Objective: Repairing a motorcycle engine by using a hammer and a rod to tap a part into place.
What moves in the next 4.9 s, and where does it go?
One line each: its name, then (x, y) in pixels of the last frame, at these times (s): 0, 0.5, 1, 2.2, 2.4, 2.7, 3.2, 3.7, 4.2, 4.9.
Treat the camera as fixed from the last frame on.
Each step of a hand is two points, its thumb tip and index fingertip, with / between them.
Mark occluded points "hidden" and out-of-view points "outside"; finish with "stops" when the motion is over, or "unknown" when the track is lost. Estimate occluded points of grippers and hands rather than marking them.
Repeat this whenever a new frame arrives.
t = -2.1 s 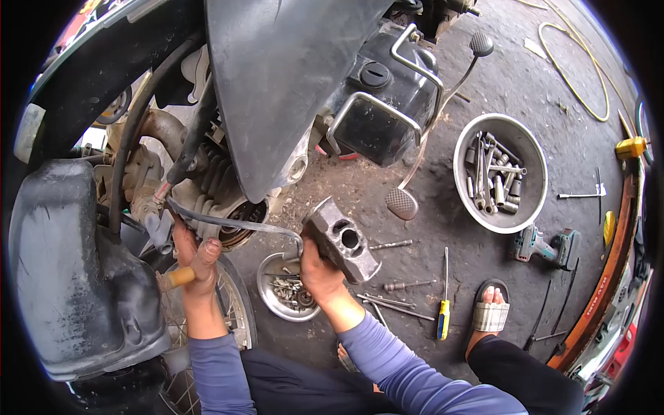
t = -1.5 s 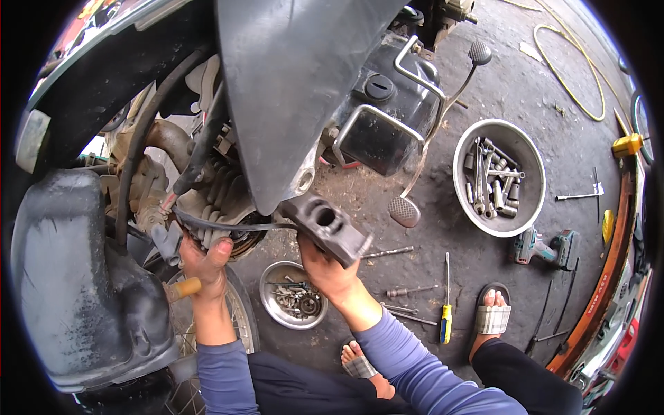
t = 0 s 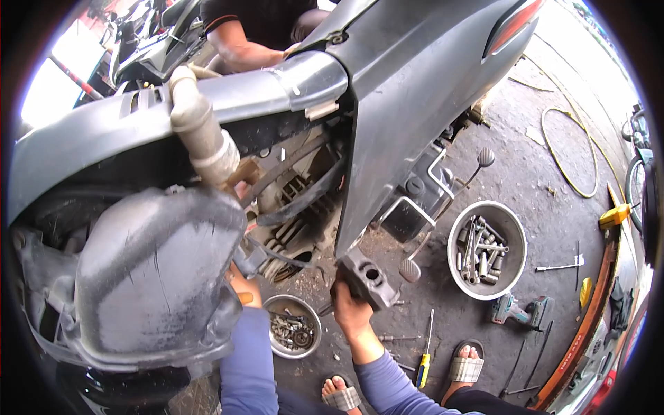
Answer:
steel sledge hammer: (365, 280) (363, 285) (359, 272) (319, 288) (324, 286) (317, 289) (345, 301) (334, 268) (333, 256) (322, 266)
left hand: (231, 256)/(217, 240) (238, 252)/(230, 245) (245, 239)/(243, 229) (221, 241)/(232, 227) (227, 243)/(235, 234) (227, 245)/(237, 235) (229, 264)/(228, 236) (267, 274)/(219, 226) (250, 279)/(238, 244) (249, 287)/(238, 251)
right hand: (337, 276)/(336, 270) (335, 270)/(334, 264) (343, 273)/(340, 268) (303, 298)/(303, 286) (305, 299)/(303, 286) (300, 298)/(300, 295) (324, 306)/(325, 308) (318, 264)/(319, 273) (324, 255)/(329, 248) (313, 273)/(313, 262)

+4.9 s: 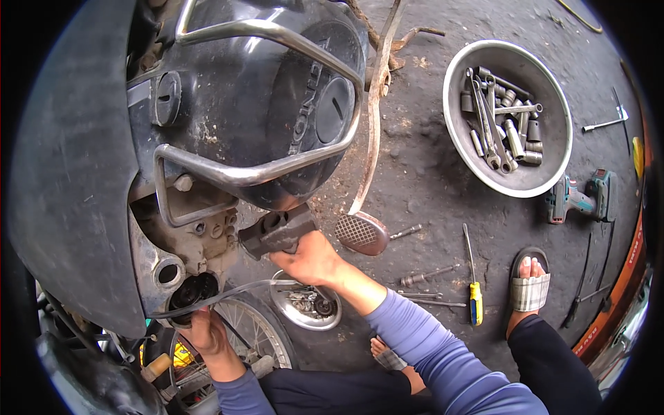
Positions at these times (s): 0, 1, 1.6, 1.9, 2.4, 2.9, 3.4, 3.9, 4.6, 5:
steel sledge hammer: (282, 237) (283, 236) (305, 239) (322, 255) (332, 224) (535, 234) (585, 215) (563, 196) (534, 140) (487, 105)
large metal bowl of sockets and wrenches: (507, 118) (507, 118) (507, 118) (507, 118) (507, 118) (507, 118) (525, 20) outside stops
long steel rod: (438, 303) (438, 303) (438, 303) (438, 303) (438, 303) (438, 303) (431, 301) (425, 298) (386, 79) (369, 95)
left hand: (203, 312)/(173, 282) (204, 310)/(176, 279) (204, 305)/(176, 276) (197, 310)/(170, 279) (179, 317)/(162, 288) (445, 262)/(434, 243) (528, 85)/(509, 65) (439, 298)/(440, 307) (362, 84)/(372, 88) (343, 98)/(359, 106)
right hand: (272, 252)/(270, 237) (278, 242)/(278, 228) (279, 183)/(283, 191) (271, 199)/(275, 187) (322, 239)/(328, 226) (543, 254)/(549, 241) (574, 220)/(580, 226) (554, 208)/(560, 213) (521, 147)/(532, 152) (473, 105)/(479, 112)

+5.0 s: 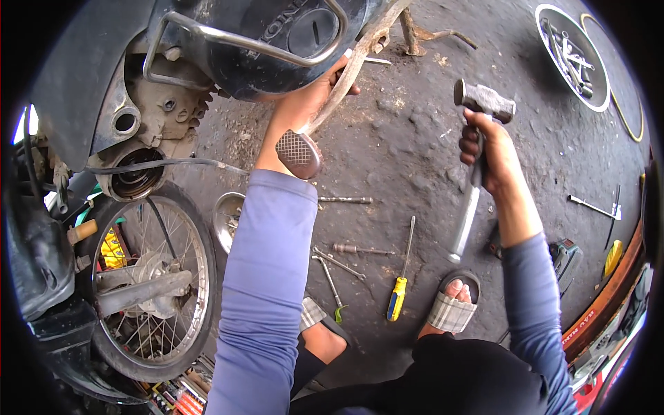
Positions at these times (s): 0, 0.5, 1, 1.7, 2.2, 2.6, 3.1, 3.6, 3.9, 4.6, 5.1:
steel sledge hammer: (482, 119) (439, 89) (426, 87) (418, 80) (411, 84) (409, 81) (414, 84) (416, 82) (402, 84) (427, 94) (416, 107)
long steel rod: (373, 60) (371, 56) (375, 58) (370, 57) (350, 55) (349, 58) (353, 58) (356, 57) (348, 56) (354, 74) (358, 89)
left hand: (347, 52)/(360, 67) (340, 49)/(357, 62) (349, 54)/(352, 56) (346, 50)/(352, 50) (335, 51)/(351, 53) (332, 52)/(347, 53) (333, 52)/(348, 54) (337, 52)/(350, 54) (329, 51)/(347, 54) (335, 56)/(354, 59) (340, 68)/(354, 78)
right hand: (468, 113)/(471, 122) (425, 75)/(427, 82) (401, 78)/(406, 85) (399, 78)/(407, 86) (394, 84)/(398, 89) (391, 80)/(398, 86) (392, 79)/(399, 85) (396, 76)/(396, 80) (383, 85)/(385, 90) (410, 91)/(409, 96) (399, 109)/(401, 112)

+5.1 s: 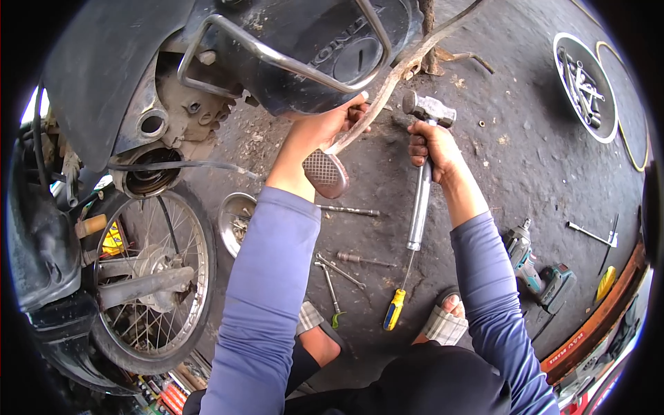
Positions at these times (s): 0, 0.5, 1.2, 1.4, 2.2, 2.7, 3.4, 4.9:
steel sledge hammer: (430, 124) (433, 127) (503, 197) (515, 229) (461, 266) stops
long steel rod: (380, 106) (379, 89) (366, 256) (234, 228) (348, 226) (372, 280) hidden hidden
left hand: (365, 83)/(375, 92) (367, 77)/(382, 90) (393, 321)/(375, 316) (263, 275)/(287, 292) (312, 245)/(298, 232) (383, 206)/(366, 195) (450, 212)/(446, 186) (321, 179)/(341, 160)
right hand: (414, 125)/(415, 129) (418, 126)/(419, 131) (486, 197)/(491, 205) (500, 229)/(503, 235) (395, 292)/(431, 256) (338, 316)/(360, 337) (445, 223)/(457, 233) (396, 131)/(387, 188)

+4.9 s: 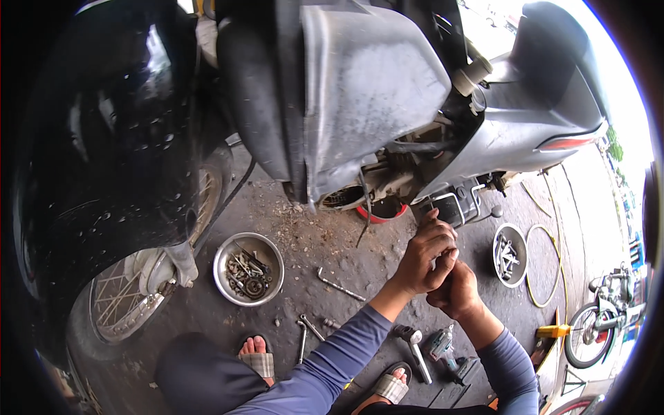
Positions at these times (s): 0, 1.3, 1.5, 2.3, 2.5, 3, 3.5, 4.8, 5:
left hand: (458, 252)/(454, 250) (270, 174)/(283, 159) (274, 158)/(293, 139) (271, 158)/(292, 142) (269, 158)/(291, 142) (271, 150)/(293, 134) (267, 149)/(295, 133) (293, 160)/(304, 158) (302, 166)/(313, 163)
right hand: (454, 249)/(442, 267) (442, 244)/(443, 243) (440, 245)/(443, 244) (438, 252)/(441, 246) (439, 251)/(442, 246) (441, 246)/(444, 242) (440, 248)/(443, 247) (440, 252)/(439, 252) (432, 239)/(432, 244)

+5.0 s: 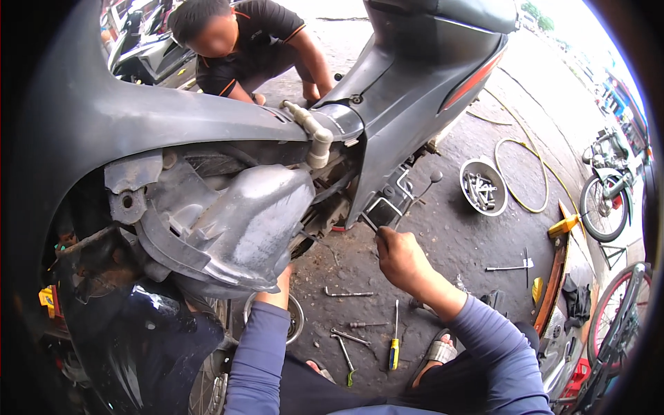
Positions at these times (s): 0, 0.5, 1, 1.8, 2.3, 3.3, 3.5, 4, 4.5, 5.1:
left hand: (266, 228)/(273, 219) (255, 225)/(266, 214) (249, 220)/(262, 206) (239, 218)/(256, 203) (237, 218)/(256, 205) (237, 220)/(259, 204) (241, 223)/(263, 209) (237, 217)/(258, 203) (240, 233)/(259, 218) (244, 215)/(260, 201)
right hand: (382, 239)/(386, 241) (383, 237)/(386, 237) (388, 230)/(390, 230) (386, 232)/(389, 235) (389, 232)/(392, 234) (385, 234)/(391, 235) (388, 235)/(392, 235) (393, 235)/(395, 234) (397, 233)/(400, 231) (395, 233)/(398, 226)

